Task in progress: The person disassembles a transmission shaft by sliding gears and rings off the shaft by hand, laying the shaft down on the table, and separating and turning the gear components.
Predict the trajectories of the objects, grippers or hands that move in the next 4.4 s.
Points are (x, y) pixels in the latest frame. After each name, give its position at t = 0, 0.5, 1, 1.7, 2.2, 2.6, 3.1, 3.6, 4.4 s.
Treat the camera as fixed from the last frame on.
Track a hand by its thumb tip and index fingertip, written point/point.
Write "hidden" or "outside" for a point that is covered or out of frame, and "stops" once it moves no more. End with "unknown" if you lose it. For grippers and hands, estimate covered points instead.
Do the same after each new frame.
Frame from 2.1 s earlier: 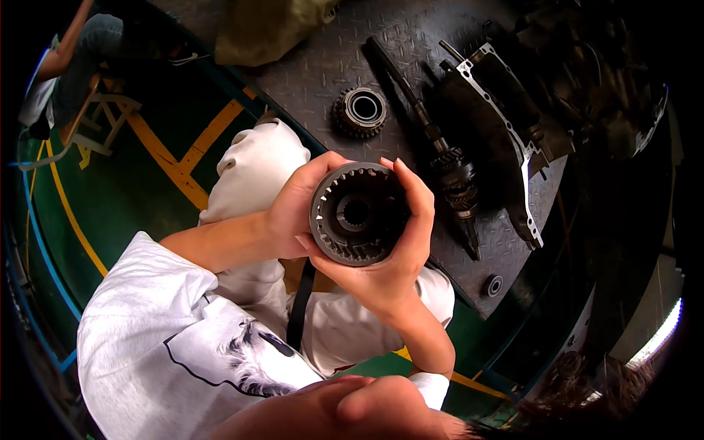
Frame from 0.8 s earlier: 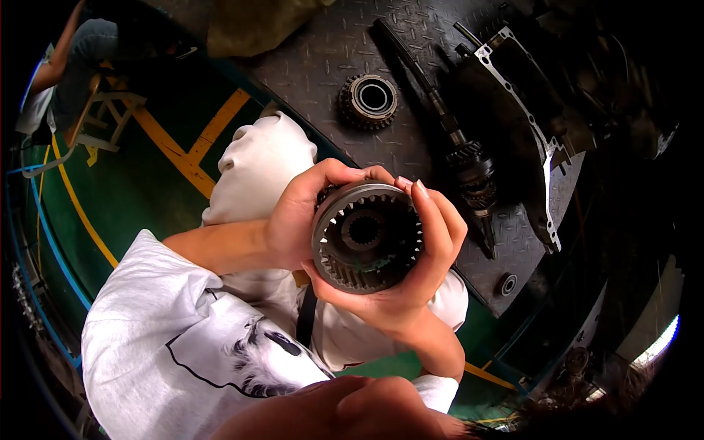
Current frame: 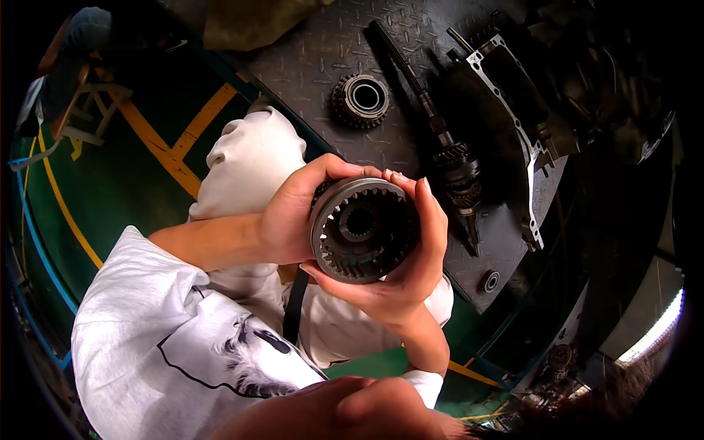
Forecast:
internally toothed steel sleeve ring: (364, 230) (360, 231) (366, 229) (362, 223) (361, 218) (421, 241) (419, 250) (376, 239) (356, 237)
dark gear with splined hub: (357, 220) (358, 222) (358, 224) (356, 221) (355, 216) (347, 203) (346, 204) (352, 223) (348, 230)
left hand: (352, 167)/(385, 179) (348, 167)/(381, 182) (348, 169)/(380, 189) (350, 162)/(389, 184) (339, 156)/(374, 179) (340, 153)/(377, 174) (346, 156)/(379, 178) (357, 181)/(395, 196) (348, 174)/(380, 201)
right hand: (318, 259)/(427, 181) (313, 263)/(420, 174) (320, 260)/(428, 173) (319, 257)/(434, 165) (316, 261)/(430, 168) (369, 272)/(473, 181) (396, 278)/(455, 199) (364, 268)/(415, 180) (336, 256)/(378, 183)

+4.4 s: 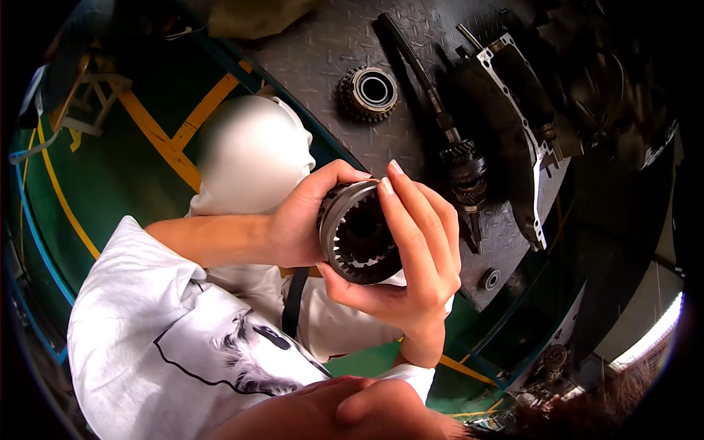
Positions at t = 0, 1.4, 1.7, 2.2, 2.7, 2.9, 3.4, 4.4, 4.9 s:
right hand: (342, 252)/(390, 178) (336, 267)/(412, 165) (339, 267)/(410, 167) (338, 271)/(401, 170) (337, 271)/(404, 165) (340, 275)/(400, 166) (340, 268)/(406, 163) (342, 275)/(408, 163) (338, 273)/(408, 164)

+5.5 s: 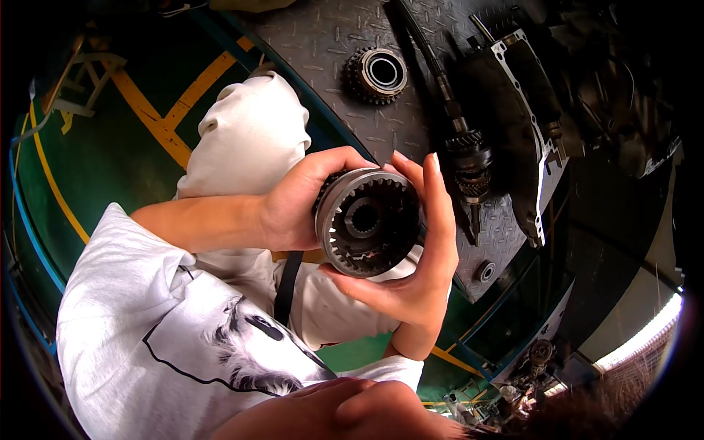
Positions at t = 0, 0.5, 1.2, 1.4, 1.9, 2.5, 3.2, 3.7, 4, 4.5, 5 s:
left hand: (360, 157)/(387, 182) (359, 157)/(383, 183) (358, 156)/(385, 185) (358, 157)/(386, 188) (362, 166)/(385, 197) (362, 165)/(386, 195) (362, 164)/(393, 196) (361, 166)/(391, 194) (359, 163)/(389, 193) (355, 161)/(385, 186) (353, 150)/(385, 178)
right hand: (332, 262)/(432, 151) (337, 260)/(433, 152) (344, 261)/(405, 166) (346, 267)/(401, 171) (344, 272)/(390, 177) (350, 275)/(392, 176) (335, 265)/(413, 171) (335, 268)/(405, 170) (323, 267)/(432, 168) (333, 254)/(422, 164) (336, 264)/(415, 167)

